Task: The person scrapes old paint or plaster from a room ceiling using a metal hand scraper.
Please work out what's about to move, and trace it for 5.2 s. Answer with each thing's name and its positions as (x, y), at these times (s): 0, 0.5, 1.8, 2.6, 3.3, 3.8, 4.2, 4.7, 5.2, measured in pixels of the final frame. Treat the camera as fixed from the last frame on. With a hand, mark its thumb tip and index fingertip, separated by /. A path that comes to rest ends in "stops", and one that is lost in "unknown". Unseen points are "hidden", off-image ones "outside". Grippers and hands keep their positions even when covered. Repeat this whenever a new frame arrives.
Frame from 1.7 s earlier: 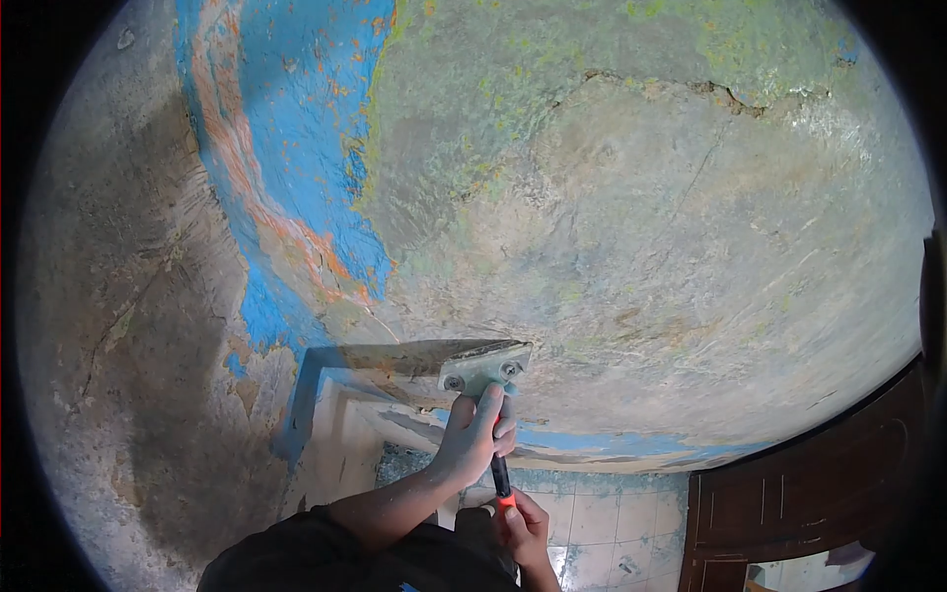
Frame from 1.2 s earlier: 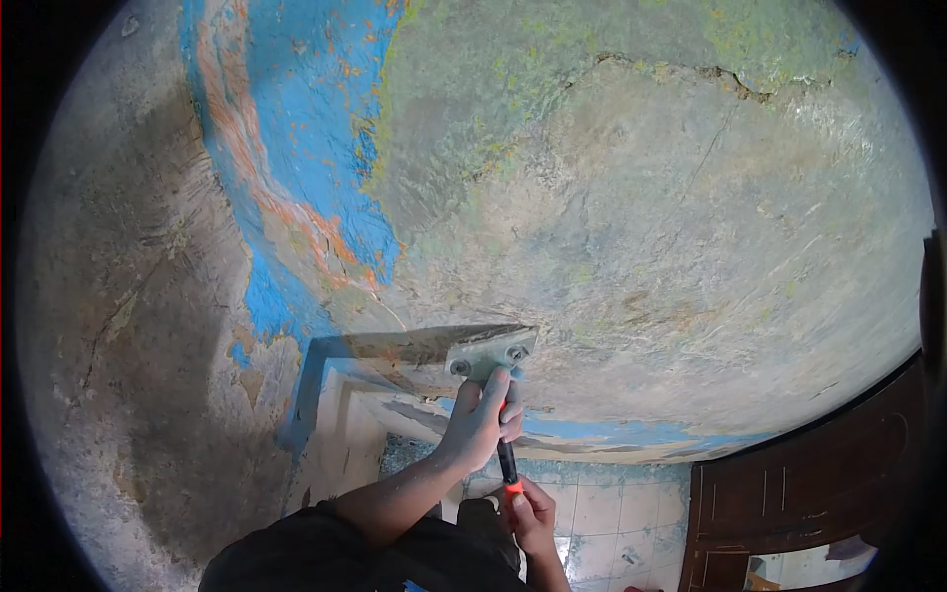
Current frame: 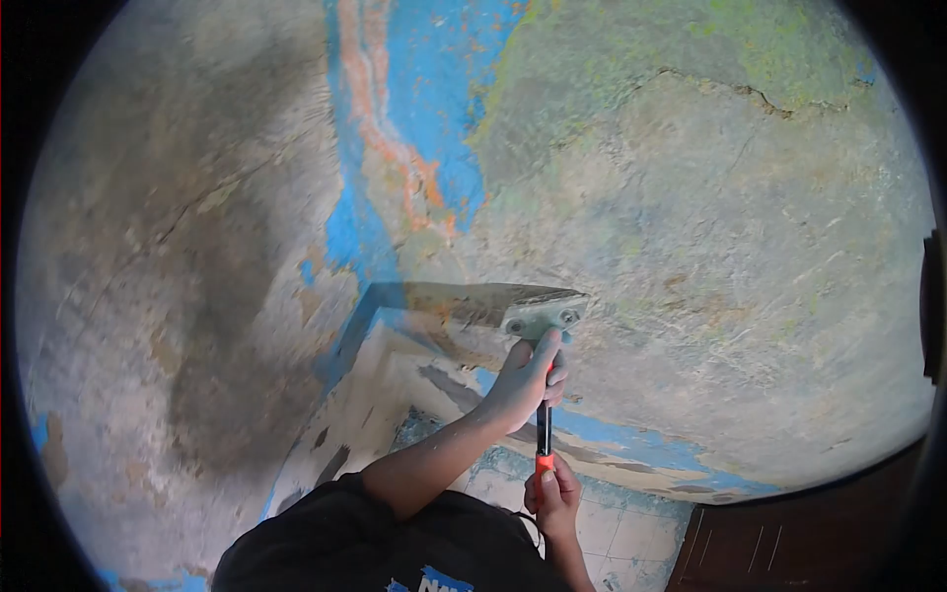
metal scraper with orange and black handle: (545, 385) (561, 397) (556, 384) (539, 379) (536, 376) (531, 380) (527, 392) (538, 390) (552, 385)
left hand: (557, 330)/(552, 370) (562, 338)/(569, 360) (561, 334)/(564, 380) (549, 330)/(545, 365) (548, 325)/(544, 362) (544, 330)/(544, 361) (540, 347)/(539, 374) (556, 345)/(559, 371) (577, 342)/(566, 377)
right hand: (547, 470)/(539, 451) (570, 480)/(566, 455) (559, 466)/(550, 444) (523, 461)/(535, 443) (517, 457)/(530, 439) (513, 461)/(523, 445) (513, 459)/(516, 450) (519, 462)/(512, 454) (529, 459)/(519, 452)

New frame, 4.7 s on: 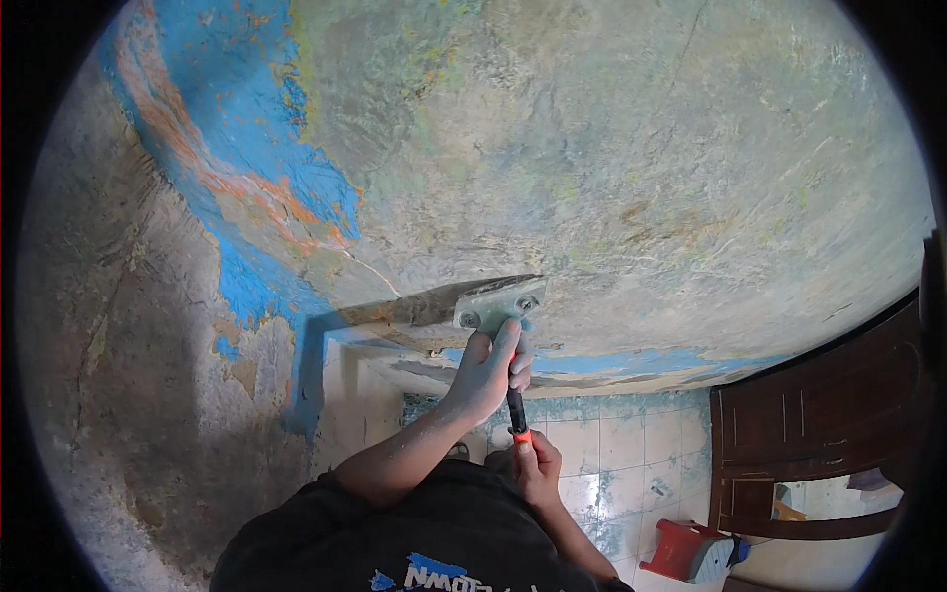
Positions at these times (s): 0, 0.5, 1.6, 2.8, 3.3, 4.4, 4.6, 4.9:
metal scraper with orange and black handle: (512, 367) (524, 360) (534, 359) (530, 358) (532, 366) (599, 388) (610, 385) (626, 364)
left hand: (512, 320)/(526, 345) (534, 313)/(536, 355) (542, 310)/(547, 352) (534, 305)/(535, 359) (533, 313)/(538, 366) (579, 370)/(600, 350) (590, 365)/(609, 352) (618, 330)/(629, 333)
right hand: (521, 443)/(511, 435) (530, 439)/(517, 433) (541, 439)/(529, 435) (541, 443)/(523, 437) (547, 450)/(534, 443) (626, 442)/(604, 435) (634, 446)/(612, 442) (645, 427)/(620, 427)

